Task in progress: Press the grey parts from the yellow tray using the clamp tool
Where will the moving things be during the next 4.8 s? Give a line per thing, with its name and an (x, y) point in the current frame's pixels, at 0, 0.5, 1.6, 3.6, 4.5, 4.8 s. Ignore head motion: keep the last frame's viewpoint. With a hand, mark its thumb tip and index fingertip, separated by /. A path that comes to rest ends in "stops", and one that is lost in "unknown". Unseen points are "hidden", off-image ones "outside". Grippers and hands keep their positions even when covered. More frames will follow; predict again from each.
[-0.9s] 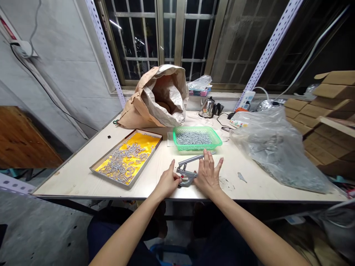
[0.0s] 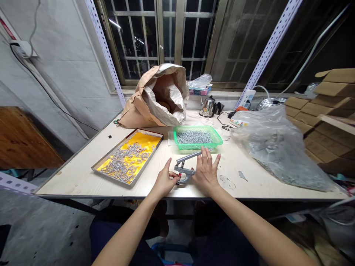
left hand: (180, 178)/(170, 158) (180, 177)/(169, 157) (177, 175)/(165, 160) (129, 143)/(128, 142) (177, 178)/(170, 167) (178, 179)/(170, 165)
right hand: (194, 167)/(196, 155) (192, 165)/(195, 153) (189, 165)/(191, 155) (192, 174)/(196, 164) (191, 174)/(193, 156) (191, 174)/(194, 156)

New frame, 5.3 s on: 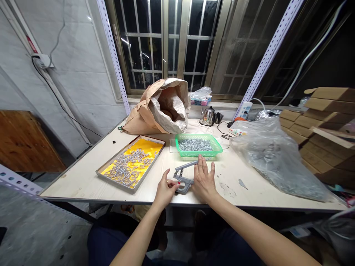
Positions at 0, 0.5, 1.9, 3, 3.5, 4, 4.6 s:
grey metal clamp tool: (186, 180) (186, 181) (196, 181) (191, 179) (192, 178) (192, 180) (188, 175)
small grey part: (178, 184) (179, 186) (158, 141) hidden hidden hidden hidden
small grey part: hidden hidden hidden (183, 182) (184, 183) (185, 186) (177, 177)
left hand: (180, 184)/(170, 169) (180, 187)/(172, 168) (157, 138)/(156, 138) (186, 184)/(184, 184) (186, 188)/(185, 188) (185, 190)/(184, 190) (176, 175)/(177, 178)
right hand: (192, 180)/(196, 163) (193, 177)/(193, 167) (203, 183)/(206, 172) (199, 177)/(200, 165) (200, 179)/(202, 164) (200, 180)/(202, 164) (195, 175)/(199, 173)

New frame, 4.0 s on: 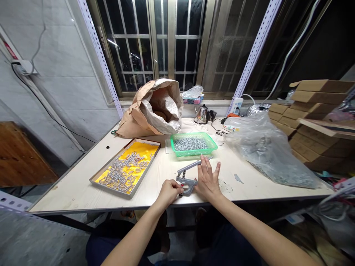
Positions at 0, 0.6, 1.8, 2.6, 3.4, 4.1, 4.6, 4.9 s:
small grey part: (182, 186) (173, 178) hidden hidden hidden hidden hidden hidden
left hand: (183, 190)/(182, 191) (172, 177)/(174, 179) (140, 148)/(140, 147) (122, 173)/(123, 172) (123, 175)/(127, 175) (181, 184)/(174, 175) (178, 186)/(174, 168) (180, 188)/(177, 168)
right hand: (197, 179)/(197, 163) (191, 175)/(195, 173) (200, 183)/(200, 173) (196, 182)/(198, 172) (198, 183)/(199, 172) (196, 179)/(195, 165) stops

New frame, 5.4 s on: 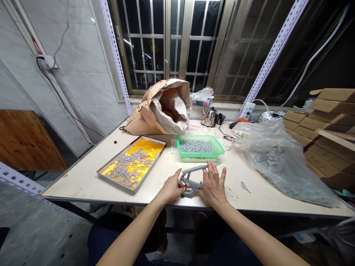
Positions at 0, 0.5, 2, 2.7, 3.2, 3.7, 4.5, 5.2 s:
small grey part: (184, 187) (183, 189) (182, 183) (176, 174) hidden hidden hidden hidden
small grey part: hidden hidden hidden hidden hidden hidden (177, 180) (182, 186)
left hand: (184, 191)/(182, 169) (186, 192)/(178, 171) (185, 182)/(183, 187) (180, 170)/(177, 173) (164, 152)/(165, 152) (140, 162)/(143, 161) (180, 181)/(178, 179) (186, 190)/(182, 189)
right hand: (200, 184)/(202, 168) (200, 183)/(202, 169) (195, 177)/(198, 166) (199, 178)/(204, 166) (199, 180)/(203, 167) (197, 180)/(203, 168) (196, 179)/(199, 161) (198, 181)/(200, 164)

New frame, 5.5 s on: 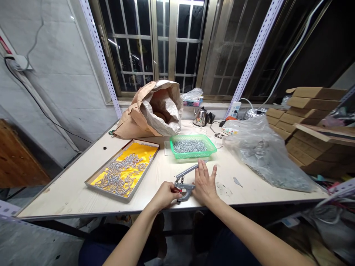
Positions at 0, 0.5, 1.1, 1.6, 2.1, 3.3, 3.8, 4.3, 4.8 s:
grey metal clamp tool: (186, 185) (184, 182) (180, 179) (190, 180) (190, 181) (189, 181) (189, 182) (181, 176) (184, 179)
small grey part: (180, 191) (172, 183) (175, 185) hidden hidden hidden hidden hidden hidden
small grey part: hidden hidden hidden hidden hidden (182, 187) (182, 188) (172, 179) (174, 184)
left hand: (183, 196)/(180, 196) (175, 183)/(175, 186) (179, 185)/(176, 189) (179, 142)/(174, 139) (131, 174)/(132, 173) (183, 190)/(174, 167) (185, 193)/(174, 169) (172, 177)/(176, 184) (173, 182)/(174, 184)
right hand: (194, 182)/(196, 167) (192, 179)/(193, 173) (188, 175)/(189, 166) (197, 180)/(199, 170) (196, 181)/(198, 171) (196, 178)/(197, 167) (197, 178)/(197, 170) (188, 175)/(191, 172) (190, 175)/(194, 166)

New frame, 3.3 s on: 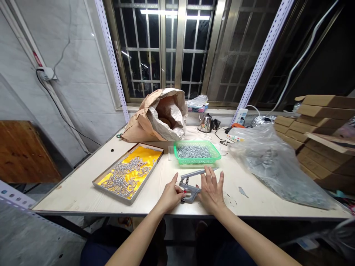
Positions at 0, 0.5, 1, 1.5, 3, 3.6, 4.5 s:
grey metal clamp tool: (191, 187) (191, 188) (184, 181) (186, 184) (191, 190) (190, 186) (188, 186)
small grey part: (184, 192) (184, 193) (174, 184) (176, 189) hidden hidden hidden
small grey part: hidden hidden hidden hidden (143, 173) (181, 188) (180, 191)
left hand: (185, 195)/(177, 172) (186, 199)/(177, 174) (174, 181)/(178, 189) (175, 187)/(176, 189) (143, 173)/(145, 172) (179, 187)/(177, 187) (180, 192)/(175, 182)
right hand: (199, 184)/(200, 173) (199, 184)/(200, 176) (191, 181)/(193, 178) (192, 180)/(197, 171) (199, 188)/(200, 177) (198, 186)/(199, 172) (197, 185)/(198, 171)

